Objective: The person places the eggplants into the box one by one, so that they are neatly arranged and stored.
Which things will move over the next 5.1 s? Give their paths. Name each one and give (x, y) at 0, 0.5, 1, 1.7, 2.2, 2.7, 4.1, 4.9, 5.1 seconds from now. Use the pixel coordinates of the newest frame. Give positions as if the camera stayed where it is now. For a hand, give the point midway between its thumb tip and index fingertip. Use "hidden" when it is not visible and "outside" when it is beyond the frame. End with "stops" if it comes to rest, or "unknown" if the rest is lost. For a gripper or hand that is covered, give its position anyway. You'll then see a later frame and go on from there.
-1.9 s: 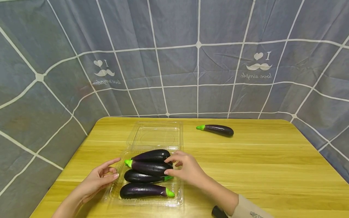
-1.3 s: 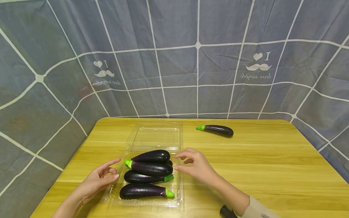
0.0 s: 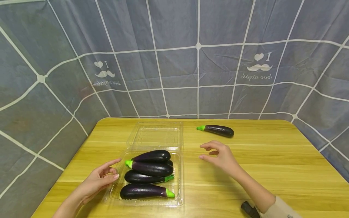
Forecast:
right hand: (198, 153) (208, 148) (217, 141) (224, 131) (225, 128) (223, 128) (223, 129) stops

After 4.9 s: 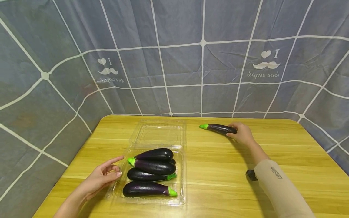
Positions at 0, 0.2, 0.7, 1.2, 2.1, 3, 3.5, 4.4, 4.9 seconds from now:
purple eggplant with green stem: (220, 129) (220, 129) (219, 131) (218, 132) (214, 137) (210, 138) (208, 139) (200, 144) (195, 147)
right hand: (227, 130) (227, 131) (226, 133) (226, 135) (223, 140) (220, 142) (218, 143) (211, 148) (207, 151)

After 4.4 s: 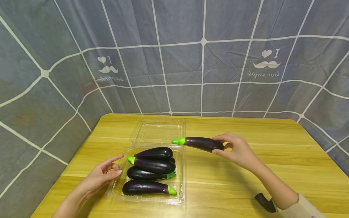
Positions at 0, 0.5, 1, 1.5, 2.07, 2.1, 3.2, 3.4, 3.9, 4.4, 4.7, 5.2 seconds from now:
purple eggplant with green stem: (200, 143) (194, 146) (190, 150) (185, 155) (180, 159) (180, 159) (170, 173) (168, 176) (162, 179) (157, 181) (154, 182) (150, 185)
right hand: (211, 147) (207, 150) (202, 154) (198, 158) (194, 162) (194, 162) (183, 172) (181, 175) (174, 178) (166, 181) (165, 183) (162, 187)

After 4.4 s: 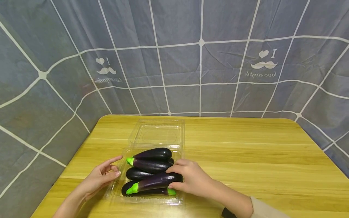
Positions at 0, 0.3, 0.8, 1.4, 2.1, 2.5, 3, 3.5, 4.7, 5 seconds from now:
purple eggplant with green stem: (156, 182) (153, 183) (149, 186) (146, 185) (146, 187) stops
right hand: (166, 181) (164, 184) (161, 188) (158, 187) (158, 188) (161, 185) (167, 174) (174, 160) (182, 149) (181, 149)

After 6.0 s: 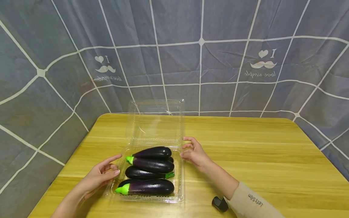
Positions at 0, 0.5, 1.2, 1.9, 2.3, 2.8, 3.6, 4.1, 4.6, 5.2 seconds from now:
clear plastic clamshell box: (151, 159) (150, 160) (147, 170) (147, 171) (148, 172) (148, 172) (146, 176) (148, 173) (149, 170) (149, 169)
right hand: (179, 148) (179, 149) (181, 154) (181, 157) (181, 155) (181, 155) (180, 169) (181, 165) (181, 169) (180, 170)

